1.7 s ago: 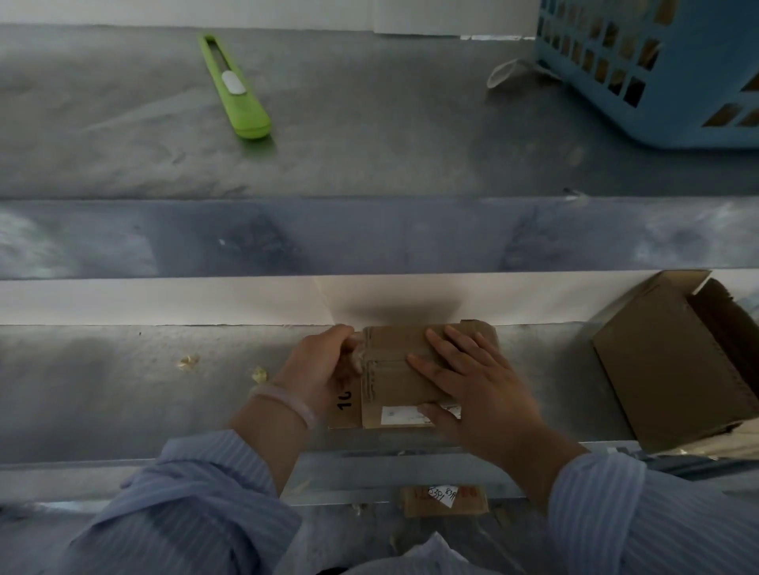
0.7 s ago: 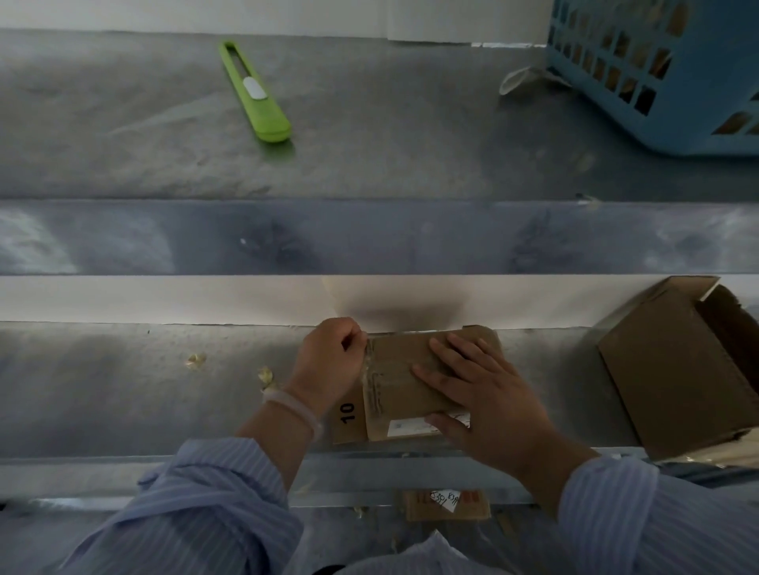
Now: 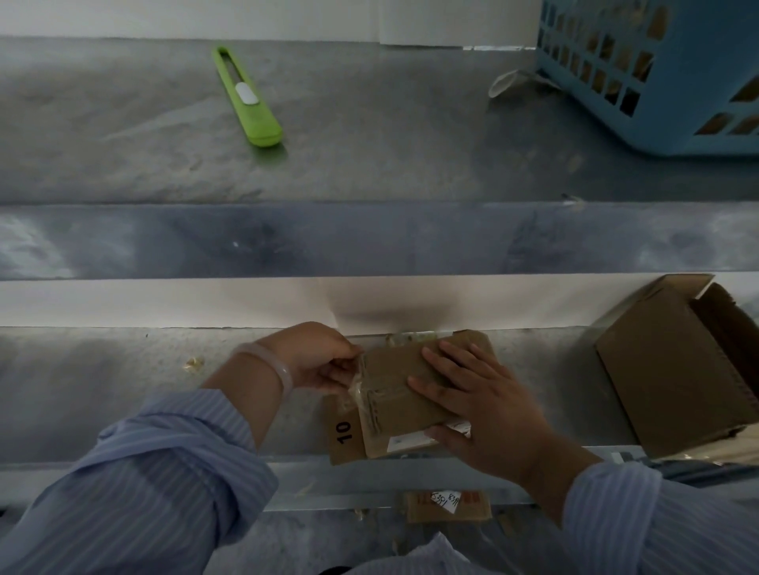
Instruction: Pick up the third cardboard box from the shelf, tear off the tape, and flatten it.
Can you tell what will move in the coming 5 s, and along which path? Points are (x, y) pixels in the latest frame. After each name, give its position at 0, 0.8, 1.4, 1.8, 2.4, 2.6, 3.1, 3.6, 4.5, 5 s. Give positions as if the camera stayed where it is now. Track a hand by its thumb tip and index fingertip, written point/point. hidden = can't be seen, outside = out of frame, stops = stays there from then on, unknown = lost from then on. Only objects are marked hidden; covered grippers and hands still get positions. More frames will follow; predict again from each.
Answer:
small cardboard box marked 10: (409, 396) (408, 394) (405, 392) (411, 397) (429, 396) (430, 397) (433, 392) (434, 393) (435, 393) (440, 391)
strip of clear packing tape: (358, 377) (358, 371) (371, 356) (394, 340) (459, 353) (443, 354) (455, 357) (451, 359) (476, 354) (490, 363)
left hand: (365, 350)/(364, 361) (357, 338)/(352, 353) (373, 348)/(365, 334) (401, 354)/(386, 341) (422, 385)/(413, 364) (425, 386)/(430, 361) (421, 386)/(427, 362) (420, 390)/(428, 365) (425, 384)/(432, 365) (453, 377)/(443, 354)
right hand: (427, 425)/(410, 374) (427, 423)/(410, 373) (419, 417)/(407, 367) (402, 363)/(400, 361) (477, 354)/(479, 350) (462, 378)/(469, 381) (473, 363)/(483, 366) (467, 368)/(442, 348) (491, 361)/(474, 349) (512, 364)/(512, 363)

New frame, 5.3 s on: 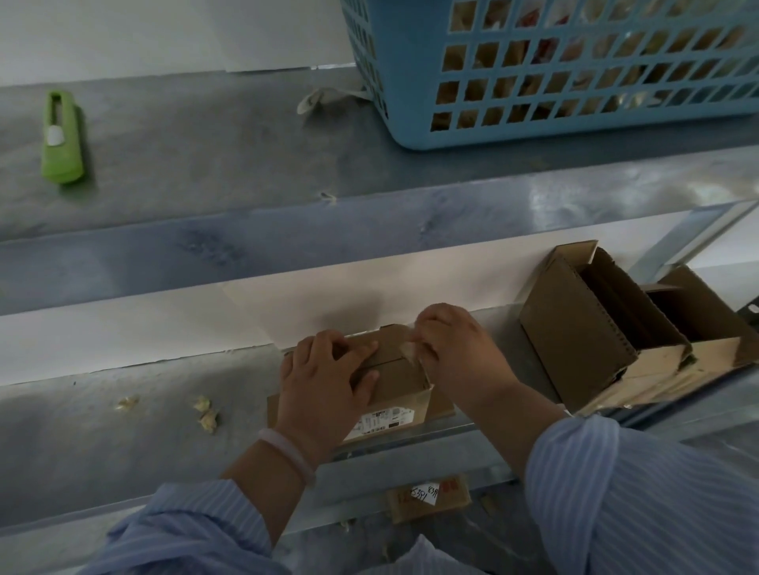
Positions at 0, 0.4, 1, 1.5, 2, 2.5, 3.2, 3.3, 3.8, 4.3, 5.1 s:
strip of clear packing tape: (409, 349) (411, 355) (414, 356) (414, 355) (416, 358) (416, 357) (417, 350) (414, 348) (412, 341) (422, 327) (431, 344)
right hand: (420, 342)/(414, 341) (455, 355)/(435, 328) (432, 389)/(433, 394) (429, 380)/(428, 390) (434, 384)/(428, 392) (432, 390)/(433, 389) (438, 363)/(437, 371) (435, 355)/(440, 353) (416, 353)/(419, 347) (425, 336)/(426, 330) (441, 342)/(418, 329)

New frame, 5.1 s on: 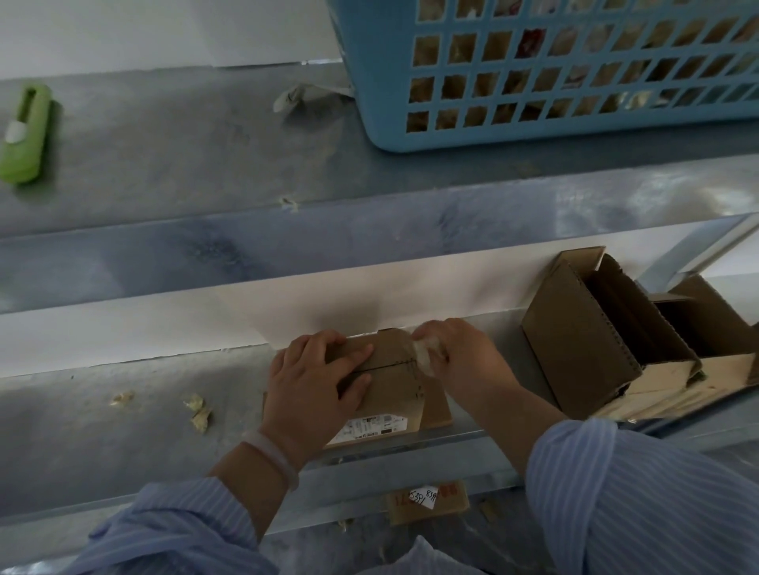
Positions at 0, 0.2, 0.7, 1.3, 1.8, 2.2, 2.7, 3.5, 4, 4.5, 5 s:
strip of clear packing tape: (426, 351) (432, 365) (430, 365) (414, 340) (420, 356) (423, 342) (428, 361) (427, 365) (425, 358) (422, 362) (422, 354)
right hand: (436, 348)/(413, 335) (425, 365)/(410, 347) (420, 362)/(425, 355) (422, 334)/(426, 338) (413, 345)/(418, 340) (422, 332)/(425, 337) (434, 353)/(431, 359) (428, 357)/(429, 349) (424, 348)/(413, 341) (427, 355)/(425, 348) (428, 363)/(421, 340)

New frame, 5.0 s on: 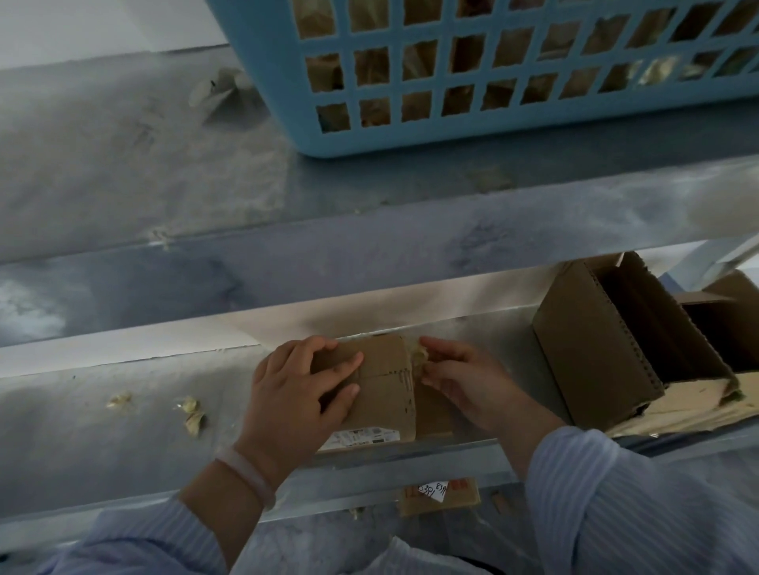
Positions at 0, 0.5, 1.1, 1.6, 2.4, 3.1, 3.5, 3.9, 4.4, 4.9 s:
small cardboard box marked 10: (346, 396) (348, 396) (346, 395) (345, 396) (345, 399) (346, 400) (325, 402) (323, 394) (309, 377) (312, 422)
strip of clear packing tape: (419, 359) (418, 356) (419, 371) (432, 388) (457, 412) (454, 379) stops
left hand: (350, 384)/(353, 360) (352, 384)/(355, 360) (350, 382)/(352, 360) (350, 382)/(353, 358) (351, 384)/(356, 360) (336, 375)/(335, 357) (233, 386)/(253, 392) (288, 428)/(261, 351) (261, 419)/(217, 327) (220, 507)/(268, 460)
right hand: (424, 370)/(418, 343) (407, 349)/(417, 347) (421, 368)/(410, 363) (437, 396)/(438, 383) (483, 405)/(473, 399) (452, 340)/(445, 330) (405, 368)/(390, 373) (362, 411)/(372, 335) (366, 378)/(380, 317) (393, 400)/(390, 388)

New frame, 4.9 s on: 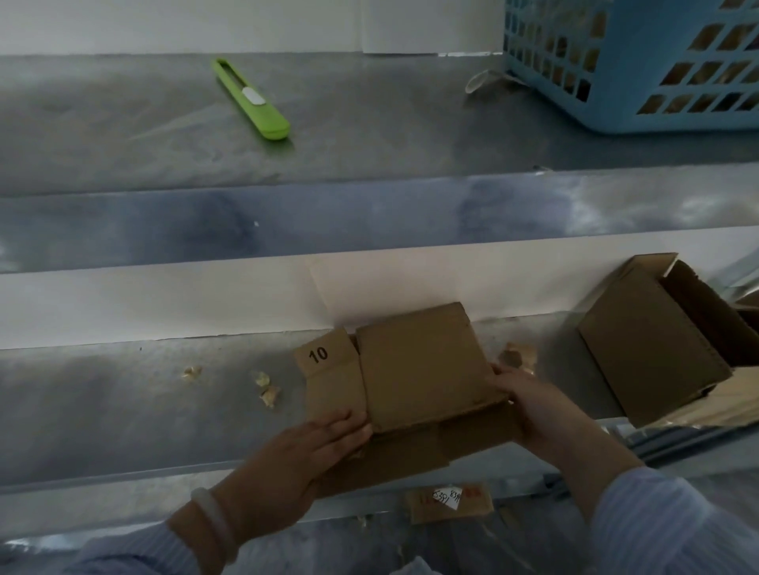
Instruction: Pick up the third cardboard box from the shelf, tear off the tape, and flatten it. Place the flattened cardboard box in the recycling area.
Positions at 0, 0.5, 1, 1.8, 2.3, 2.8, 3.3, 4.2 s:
small cardboard box marked 10: (406, 394) (390, 425) (384, 413) (394, 422) (359, 481) outside outside outside
left hand: (322, 467)/(372, 424) (384, 449)/(375, 386) (384, 431)/(378, 374) (322, 438)/(296, 429) (260, 536)/(236, 552) outside outside outside
right hand: (480, 378)/(470, 369) (453, 429)/(464, 388) (401, 416)/(415, 371) (463, 433)/(485, 424) (446, 461)/(459, 458) (48, 561)/(92, 527) outside outside

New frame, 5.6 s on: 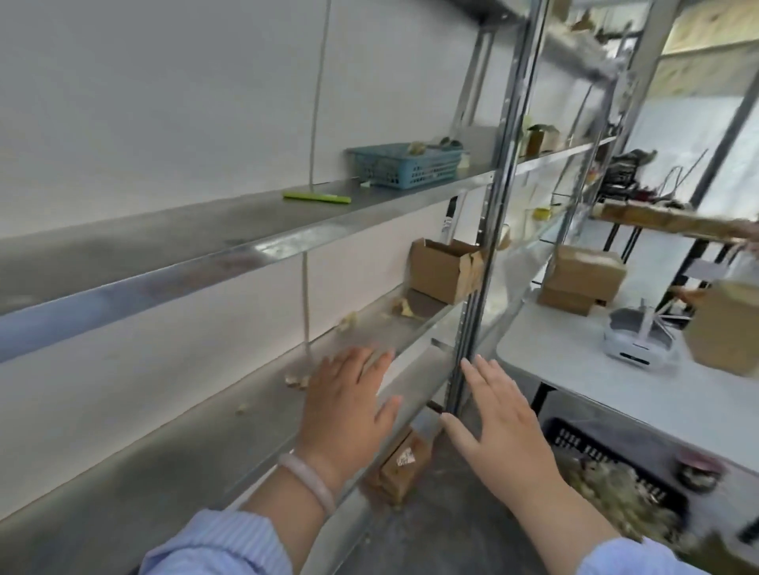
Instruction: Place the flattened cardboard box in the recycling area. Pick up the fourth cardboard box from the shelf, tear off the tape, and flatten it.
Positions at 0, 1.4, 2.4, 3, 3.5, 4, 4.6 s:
cardboard box with blue-and-white label: (441, 272) (441, 272) (427, 275) (410, 294) (374, 297) (354, 332) (349, 330)
left hand: (396, 398)/(385, 360) (464, 266)/(450, 253) (448, 260)/(424, 254) (385, 275)/(393, 284) (369, 270)/(366, 285) (339, 330)/(345, 329) (326, 325)/(330, 326)
right hand: (443, 410)/(465, 352) (467, 269)/(471, 253) (447, 270)/(441, 268) (441, 253)/(434, 249) (399, 255)/(397, 270) (370, 283)/(359, 272) (365, 309)/(345, 296)

